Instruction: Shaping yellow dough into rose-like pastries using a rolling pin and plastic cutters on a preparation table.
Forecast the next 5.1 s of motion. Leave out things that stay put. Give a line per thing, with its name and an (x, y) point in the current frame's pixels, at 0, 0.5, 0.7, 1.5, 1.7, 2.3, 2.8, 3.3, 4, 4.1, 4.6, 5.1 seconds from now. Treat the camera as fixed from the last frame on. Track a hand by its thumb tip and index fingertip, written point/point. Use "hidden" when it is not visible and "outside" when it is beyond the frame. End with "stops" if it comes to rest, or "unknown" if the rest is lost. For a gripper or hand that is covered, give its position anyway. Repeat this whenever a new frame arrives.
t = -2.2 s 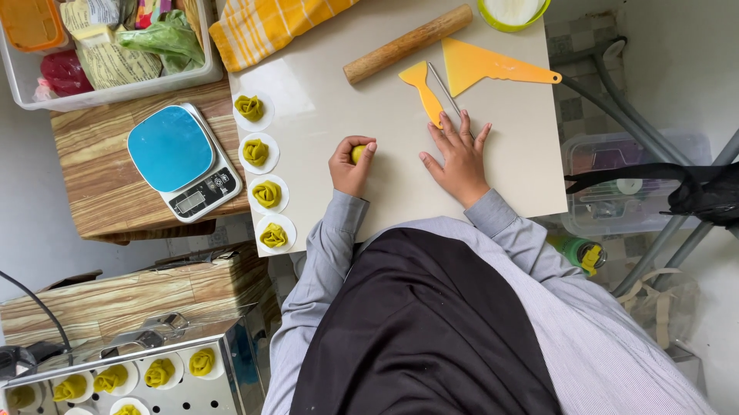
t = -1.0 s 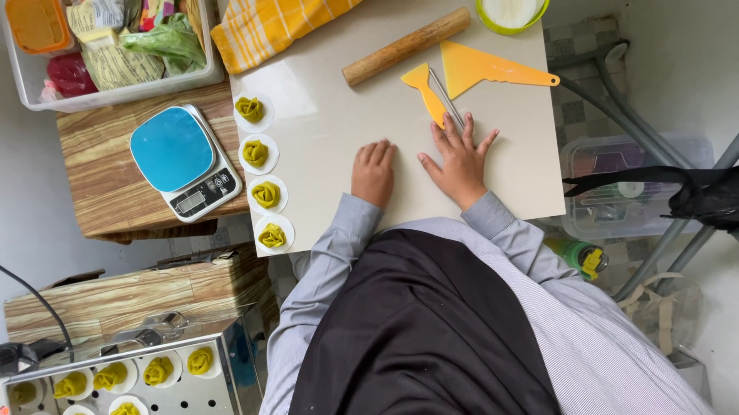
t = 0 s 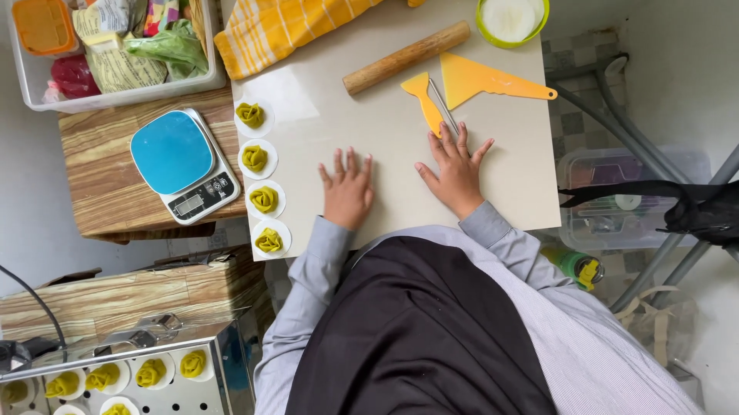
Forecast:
yellow dough piece: hidden hidden hidden hidden hidden hidden hidden hidden (356, 187) (348, 188) (372, 154) (379, 149)
left hand: (370, 187)/(372, 157) (398, 148)/(391, 111) (371, 147)/(366, 125) (400, 162)/(404, 123) (381, 145)/(374, 112) (409, 194)/(410, 163) (388, 150)/(384, 119) (393, 197)/(399, 168) (373, 184)/(347, 152) (365, 188)/(337, 167) (377, 163)/(367, 145) (381, 156)/(374, 141)

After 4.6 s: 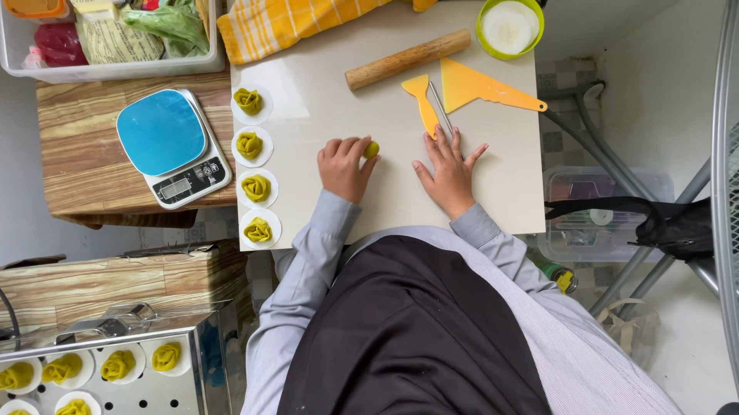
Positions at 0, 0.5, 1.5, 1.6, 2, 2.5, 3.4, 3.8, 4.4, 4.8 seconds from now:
wooden rolling pin: (409, 59) (409, 59) (406, 57) (405, 56) (408, 70) (402, 128) (379, 144) (379, 149) (380, 141) (378, 135)
left hand: (376, 158)/(368, 139) (380, 152)/(374, 136) (375, 152)/(374, 144) (375, 152)/(374, 143) (386, 154)/(369, 147) (386, 171)/(366, 139) (344, 126)/(338, 124) (347, 135)/(342, 127) (352, 125)/(330, 94) (350, 116)/(325, 83)
right hand: (414, 162)/(426, 136) (414, 161)/(426, 136) (407, 70)/(395, 45) (407, 64)/(396, 49) (406, 86)/(408, 60) (404, 144)/(408, 119) (389, 125)/(401, 106) (396, 129)/(397, 118) (398, 120)/(403, 83) (392, 114)/(401, 75)

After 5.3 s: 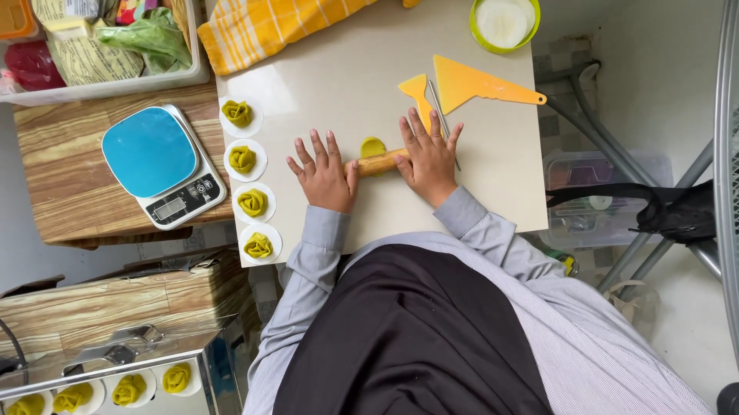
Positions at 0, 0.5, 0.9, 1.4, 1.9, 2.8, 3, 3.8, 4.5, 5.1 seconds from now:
yellow dough piece: (373, 152) (373, 152) (373, 152) (373, 152) (376, 153) (367, 162) (368, 163) (376, 165) stops
wooden rolling pin: (380, 164) (376, 154) (372, 143) (389, 176) (435, 175) (452, 129) (427, 111) (391, 85) stops
left hand: (355, 160)/(330, 133) (351, 140)/(322, 115) (348, 124)/(323, 98) (376, 172)/(357, 145) (375, 155)/(363, 145) (363, 176)/(350, 150) (358, 165)/(351, 143) (363, 160)/(364, 147) (365, 163)/(363, 152) (361, 165)/(362, 160)
right hand: (395, 156)/(399, 120) (388, 134)/(392, 101) (385, 116)/(388, 84) (395, 189)/(395, 160) (452, 175)/(458, 166) (457, 147)/(475, 130) (434, 129)/(448, 108) (392, 111)/(388, 85) (381, 162)/(383, 154) (378, 156)/(378, 155)

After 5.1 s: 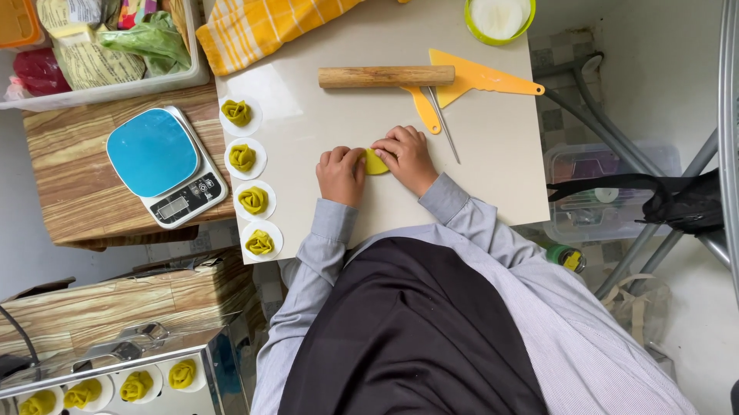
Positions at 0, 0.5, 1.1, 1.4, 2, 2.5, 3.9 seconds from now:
left hand: (360, 159)/(361, 154) (364, 158)/(367, 153) (369, 152)/(366, 153) (382, 162)/(370, 152) (386, 175)/(371, 152) (386, 184)/(373, 153) (381, 186)/(372, 153)
right hand: (376, 150)/(377, 148) (376, 150)/(380, 148) (377, 149)/(379, 149) (377, 149)/(378, 149) (377, 153)/(376, 148) (388, 179)/(379, 153) (382, 180)/(389, 145)

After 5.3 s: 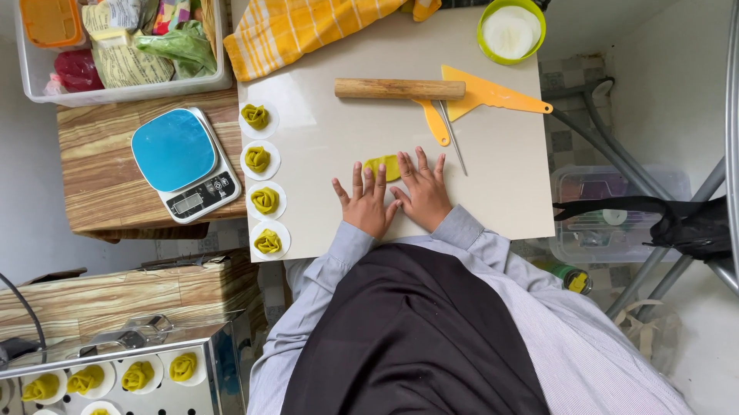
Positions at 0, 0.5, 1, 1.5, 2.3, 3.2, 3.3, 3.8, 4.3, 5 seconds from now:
left hand: (402, 201)/(382, 165) (406, 205)/(385, 167) (399, 196)/(380, 162) (396, 190)/(375, 156) (395, 194)/(376, 157) (391, 188)/(367, 152) (398, 192)/(375, 156) (392, 190)/(366, 156) (394, 191)/(372, 160) (387, 187)/(370, 159)

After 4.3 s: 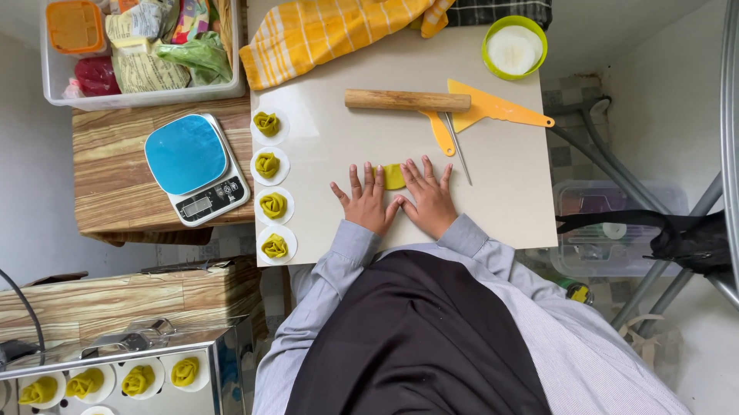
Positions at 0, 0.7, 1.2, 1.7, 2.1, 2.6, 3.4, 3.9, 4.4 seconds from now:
left hand: (400, 199)/(380, 167) (394, 194)/(377, 166) (387, 192)/(379, 171) (389, 192)/(378, 168) (390, 192)/(378, 169) stops

